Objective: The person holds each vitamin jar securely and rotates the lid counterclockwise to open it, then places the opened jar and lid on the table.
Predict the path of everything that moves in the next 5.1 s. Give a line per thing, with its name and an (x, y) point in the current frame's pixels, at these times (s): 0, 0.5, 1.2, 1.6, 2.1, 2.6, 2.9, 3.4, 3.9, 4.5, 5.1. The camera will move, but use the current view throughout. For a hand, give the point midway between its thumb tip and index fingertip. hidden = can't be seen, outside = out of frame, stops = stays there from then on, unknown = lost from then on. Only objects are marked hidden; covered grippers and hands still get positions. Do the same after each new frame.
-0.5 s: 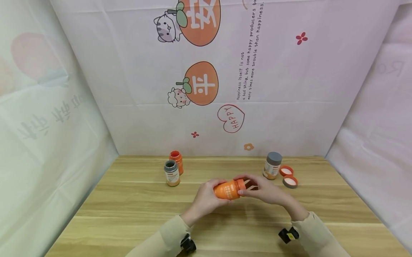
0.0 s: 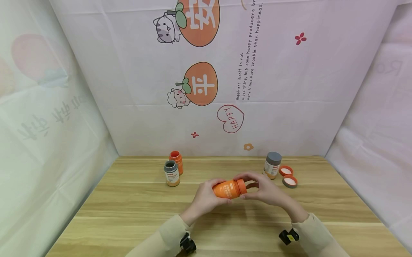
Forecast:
orange vitamin jar: (226, 189) (225, 190) (228, 190) (227, 190) (226, 190) (225, 187) (224, 186) (222, 183) (217, 183) (211, 183) (205, 183)
orange jar lid: (242, 186) (241, 186) (244, 188) (243, 187) (242, 185) (243, 182) (244, 181) (244, 182) (247, 183) (251, 188) (257, 191)
left hand: (235, 192) (234, 192) (236, 193) (236, 192) (234, 191) (232, 189) (231, 188) (230, 186) (225, 184) (219, 184) (212, 183)
right hand: (242, 188) (241, 187) (242, 184) (241, 184) (241, 185) (242, 183) (244, 181) (246, 181) (248, 181) (251, 186) (257, 190)

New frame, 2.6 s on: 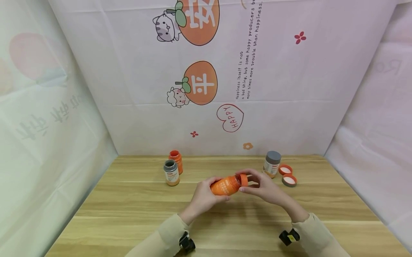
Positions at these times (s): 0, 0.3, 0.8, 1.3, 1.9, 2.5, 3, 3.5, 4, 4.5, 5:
orange vitamin jar: (225, 186) (224, 185) (222, 182) (217, 182) (211, 182) (205, 182) (197, 183) (189, 183) (181, 183) (176, 183) (172, 184)
orange jar lid: (243, 181) (244, 180) (244, 181) (247, 182) (250, 188) (257, 190) (262, 190) (268, 190) (275, 189) (282, 190) (288, 191)
left hand: (232, 188) (231, 187) (230, 185) (225, 184) (219, 183) (212, 183) (204, 182) (196, 182) (187, 181) (182, 182) (177, 182)
right hand: (242, 182) (244, 181) (246, 180) (248, 180) (251, 186) (257, 189) (262, 188) (269, 189) (276, 188) (282, 189) (288, 192)

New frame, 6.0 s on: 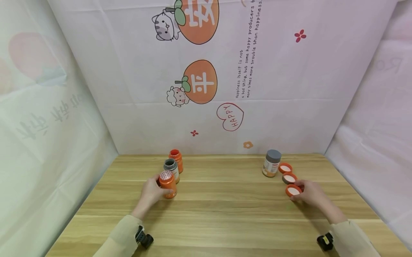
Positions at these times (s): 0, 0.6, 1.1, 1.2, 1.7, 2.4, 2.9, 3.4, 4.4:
left hand: (173, 183) (171, 184) (170, 183) (170, 184) (168, 186) (171, 197) (183, 196) (195, 194) (224, 175)
right hand: (297, 192) (302, 191) (302, 191) (302, 191) (305, 191) (309, 203) (298, 199) (290, 197) (278, 193)

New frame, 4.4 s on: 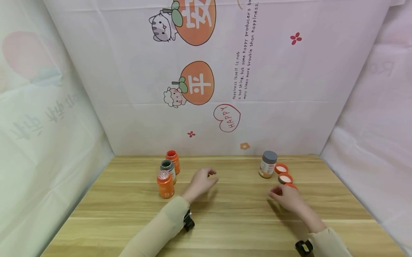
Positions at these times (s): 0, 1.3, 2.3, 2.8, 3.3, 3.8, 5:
gray vitamin jar with white label: (267, 168) (267, 168) (267, 168) (267, 168) (263, 169) (253, 168) (230, 166)
gray jar lid: (270, 156) (270, 156) (269, 156) (269, 157) (266, 157) (255, 156) (236, 156)
left hand: (221, 176) (252, 169) (271, 162) (275, 162) (271, 163) (261, 162) (240, 162)
right hand: (274, 193) (272, 191) (272, 191) (272, 192) (272, 191) (266, 188) (252, 182)

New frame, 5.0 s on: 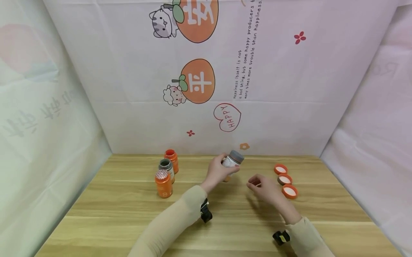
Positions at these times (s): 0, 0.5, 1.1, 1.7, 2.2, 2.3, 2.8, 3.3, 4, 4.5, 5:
gray vitamin jar with white label: (230, 167) (225, 169) (223, 174) (223, 180) (224, 185) (224, 186) (225, 187) stops
gray jar lid: (236, 156) (233, 159) (231, 166) (232, 174) (235, 180) (235, 181) stops
left hand: (240, 163) (235, 165) (234, 171) (232, 181) (230, 188) (230, 189) stops
right hand: (252, 184) (247, 179) (244, 173) (243, 172) (241, 173) (240, 174) (236, 177) (234, 178) (235, 179) stops

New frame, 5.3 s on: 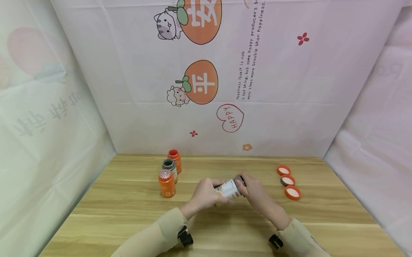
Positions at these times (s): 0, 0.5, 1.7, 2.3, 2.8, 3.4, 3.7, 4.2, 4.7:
gray jar lid: (240, 182) (240, 182) (241, 188) (240, 188) (238, 189) (239, 194) (239, 194) (238, 191) (243, 190)
right hand: (239, 182) (239, 181) (241, 178) (241, 180) (241, 184) (243, 195) (244, 195) (242, 185) (240, 181)

